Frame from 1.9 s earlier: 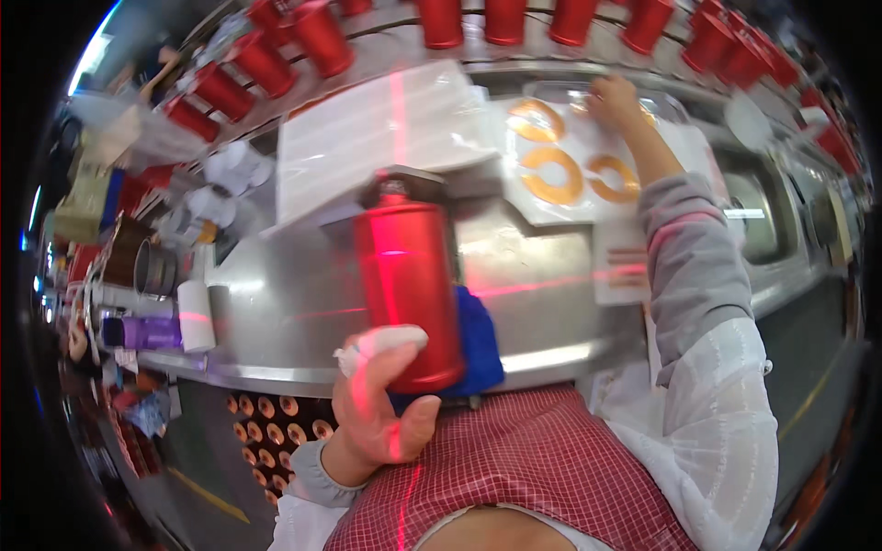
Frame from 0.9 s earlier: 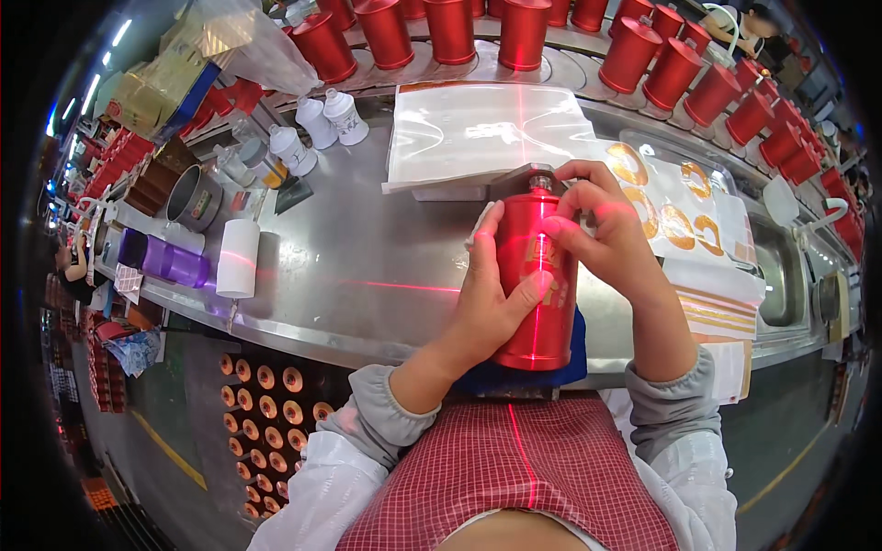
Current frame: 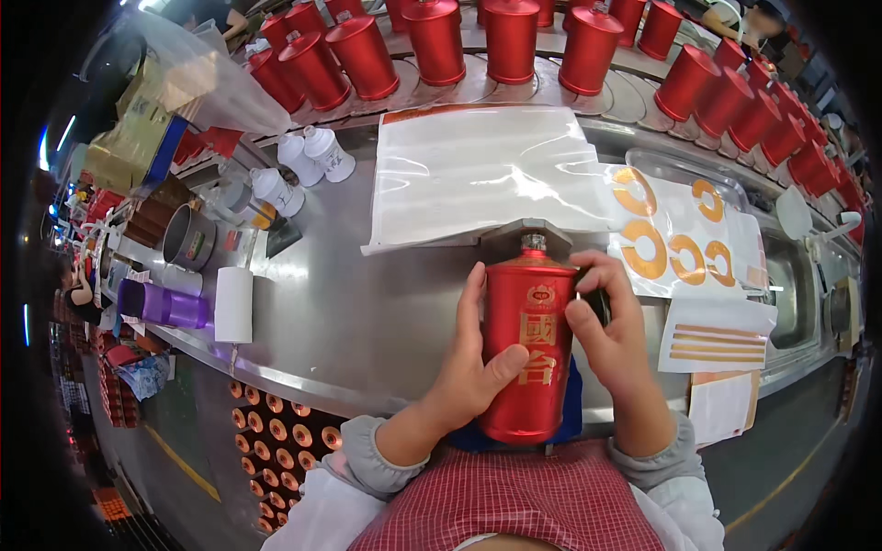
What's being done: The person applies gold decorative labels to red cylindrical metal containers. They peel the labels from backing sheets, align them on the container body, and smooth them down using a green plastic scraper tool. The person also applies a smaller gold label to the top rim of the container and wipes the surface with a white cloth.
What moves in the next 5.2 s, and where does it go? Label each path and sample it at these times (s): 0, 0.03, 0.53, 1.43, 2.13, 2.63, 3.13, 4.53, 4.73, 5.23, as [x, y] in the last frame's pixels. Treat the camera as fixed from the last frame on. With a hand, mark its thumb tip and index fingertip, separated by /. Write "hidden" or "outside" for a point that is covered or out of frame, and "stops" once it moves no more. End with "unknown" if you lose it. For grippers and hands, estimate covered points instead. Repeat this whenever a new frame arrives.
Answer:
red cylindrical bottle: [526, 344] [526, 344] [528, 365] [528, 372] [525, 364] [524, 336] stops
green plastic scraper: [594, 304] [592, 308] [589, 335] [591, 366] [586, 339] [585, 312] [580, 311] [580, 328] [619, 317] [615, 293]
gold Chinese-character decal: [539, 335] [537, 336] [534, 368] [537, 374] [539, 348] [541, 316] [540, 315] [531, 312] [532, 314] [534, 322]
left hand: [523, 347]/[478, 269] [520, 346]/[478, 268] [508, 354]/[477, 283] [535, 411]/[473, 284] [502, 351]/[481, 279] [515, 345]/[478, 261] [528, 350]/[478, 264] [525, 450]/[531, 361] [521, 443]/[550, 364] [506, 341]/[511, 256]
right hand: [565, 306]/[582, 293] [564, 311]/[581, 296] [562, 354]/[579, 326] [545, 385]/[585, 342] [556, 344]/[577, 319] [565, 309]/[574, 295] [547, 310]/[572, 292] [548, 352]/[573, 292] [595, 332]/[618, 280] [599, 303]/[608, 289]

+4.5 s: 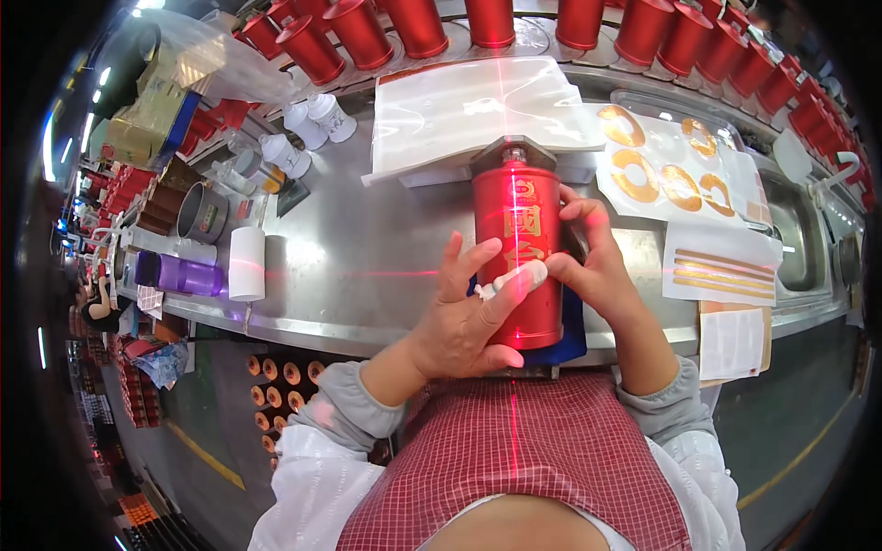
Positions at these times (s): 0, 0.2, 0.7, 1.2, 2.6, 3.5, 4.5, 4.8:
green plastic scraper: [573, 241] [612, 232] [601, 201] [614, 183] hidden hidden hidden hidden
long gold band label: hidden hidden hidden hidden hidden [456, 52] [545, 22] [654, 107]
left hand: [526, 363]/[522, 262] [522, 355]/[544, 272] [497, 244]/[496, 171] [502, 331]/[512, 257] [487, 205]/[498, 171] [388, 75]/[388, 66] [374, 95]/[373, 80] [372, 96]/[366, 81]
right hand: [543, 264]/[563, 209] [589, 246]/[608, 198] [588, 213]/[593, 196] [609, 183]/[616, 170] [569, 62]/[587, 71] [524, 34]/[535, 32] [619, 1]/[623, 11] [720, 115]/[721, 120]

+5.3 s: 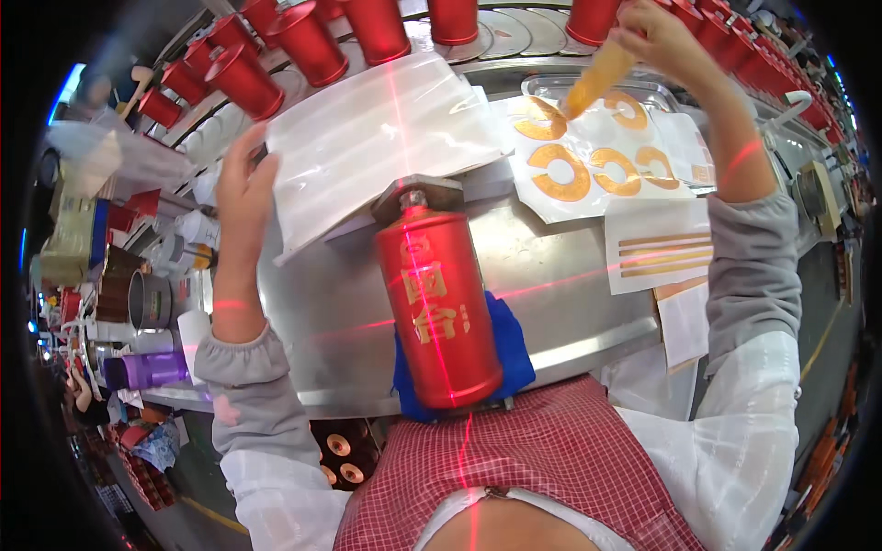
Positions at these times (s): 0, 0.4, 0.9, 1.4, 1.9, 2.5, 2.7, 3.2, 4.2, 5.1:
long gold band label: [598, 77] [488, 22] [515, 321] stops
left hand: [272, 158]/[262, 124] [375, 118]/[416, 71] [412, 348]/[414, 348] [414, 345]/[413, 347] [415, 347]/[414, 349] [415, 347]/[416, 350] [416, 349]/[415, 348] [417, 344]/[418, 345] [460, 385]/[394, 347] [457, 377]/[414, 340]

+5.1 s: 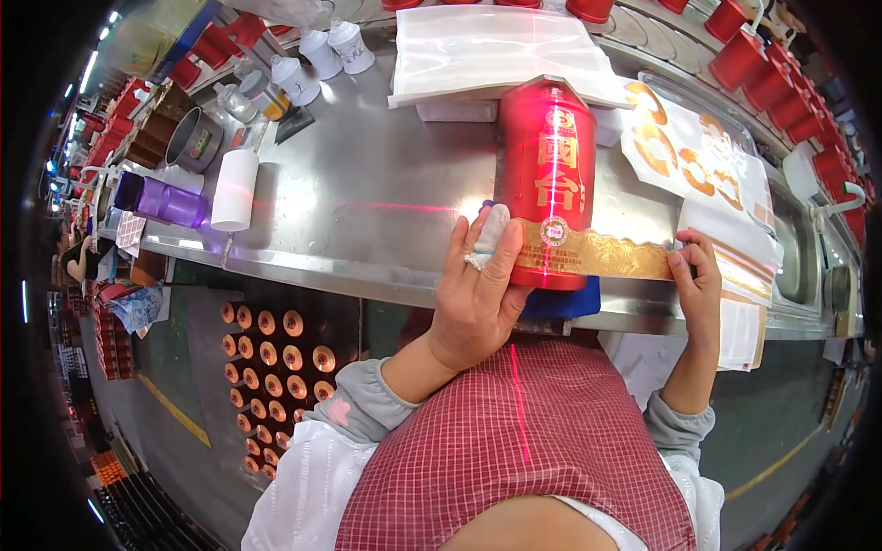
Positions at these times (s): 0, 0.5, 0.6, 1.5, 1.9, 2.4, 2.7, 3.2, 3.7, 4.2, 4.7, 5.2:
gold Chinese-character decal: [558, 160] [559, 161] [560, 161] [534, 158] [521, 162] hidden hidden hidden hidden hidden hidden hidden
long gold band label: [590, 253] [589, 254] [588, 254] [584, 253] [570, 249] [566, 249] [559, 246] [556, 246] [571, 247] [558, 248] [540, 244] [546, 246]
left hand: [532, 282]/[514, 220] [536, 289]/[505, 217] [534, 286]/[502, 215] [526, 279]/[514, 219] [534, 282]/[518, 218] [552, 288]/[559, 228] [531, 288]/[534, 230] [534, 287]/[540, 229] [547, 282]/[569, 218] [532, 279]/[533, 216] [544, 242]/[496, 164] [548, 244]/[494, 163]
right hand: [672, 253]/[677, 266] [672, 254]/[677, 268] [672, 254]/[676, 268] [667, 256]/[671, 270] [658, 251]/[661, 264] [634, 247]/[636, 261] [614, 241]/[616, 254] [592, 241]/[593, 250] [590, 240]/[592, 247] [586, 248]/[586, 239] [552, 293]/[578, 232] [550, 300]/[576, 225]

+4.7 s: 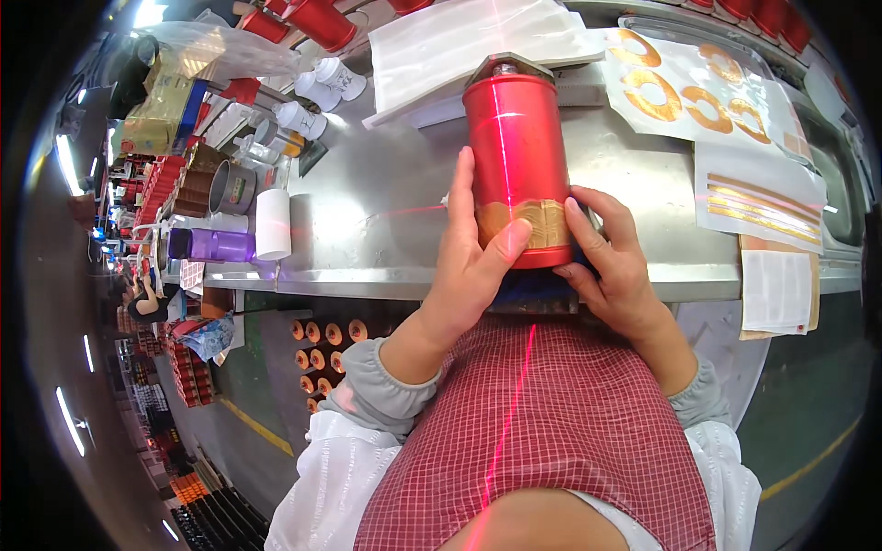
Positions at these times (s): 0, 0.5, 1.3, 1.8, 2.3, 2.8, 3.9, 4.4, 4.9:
green plastic scraper: [587, 220] [584, 208] [609, 191] [584, 230] [589, 237] [596, 245] [612, 229] hidden hidden
long gold band label: [526, 223] [531, 225] [552, 223] [553, 221] [522, 230] [523, 226] [537, 227] [525, 227] [527, 228]
left hand: [519, 222]/[470, 155] [521, 222]/[468, 155] [497, 209]/[509, 198] [481, 211]/[489, 203] [484, 255]/[467, 224] [526, 258]/[499, 213] [527, 271]/[513, 219] [512, 245]/[472, 170] [507, 217]/[467, 158]
right hand: [560, 270]/[563, 204] [553, 278]/[556, 197] [607, 198]/[596, 160] [576, 256]/[539, 229] [593, 255]/[564, 210] [600, 242]/[587, 211] [615, 223]/[602, 187] [566, 281]/[567, 207] [564, 277]/[562, 209]

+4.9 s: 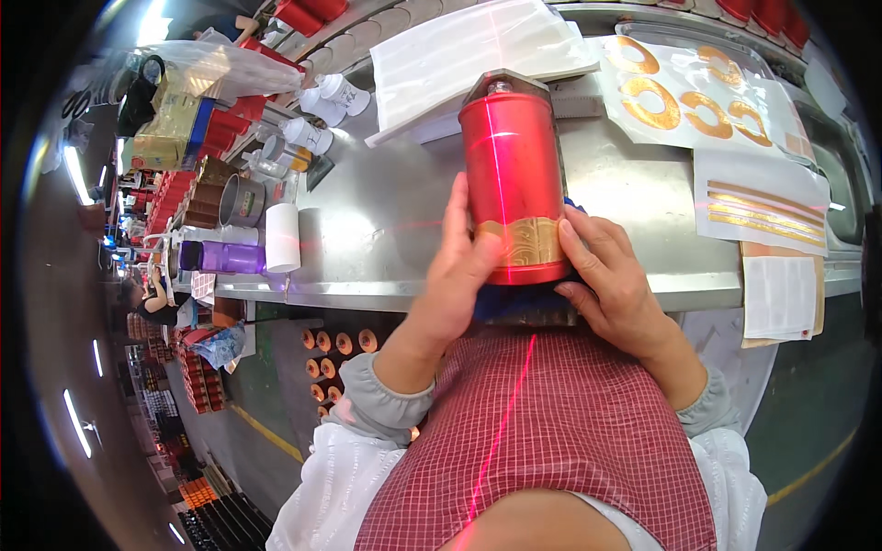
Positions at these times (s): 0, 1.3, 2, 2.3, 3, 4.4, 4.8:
green plastic scraper: hidden [570, 191] [600, 215] hidden hidden [561, 182] [554, 188]
long gold band label: [524, 242] [514, 239] [522, 240] [539, 241] [552, 234] [527, 235] [527, 236]
left hand: [503, 234]/[465, 174] [503, 256]/[498, 198] [531, 289]/[484, 215] [531, 291]/[501, 225] [547, 284]/[537, 218] [538, 276]/[480, 199] [538, 272]/[480, 202]
right hand: [563, 289]/[558, 223] [520, 254]/[562, 239] [558, 232]/[574, 227] [561, 291]/[568, 221] [573, 280]/[575, 217] [560, 211]/[555, 199] [558, 212]/[568, 204]

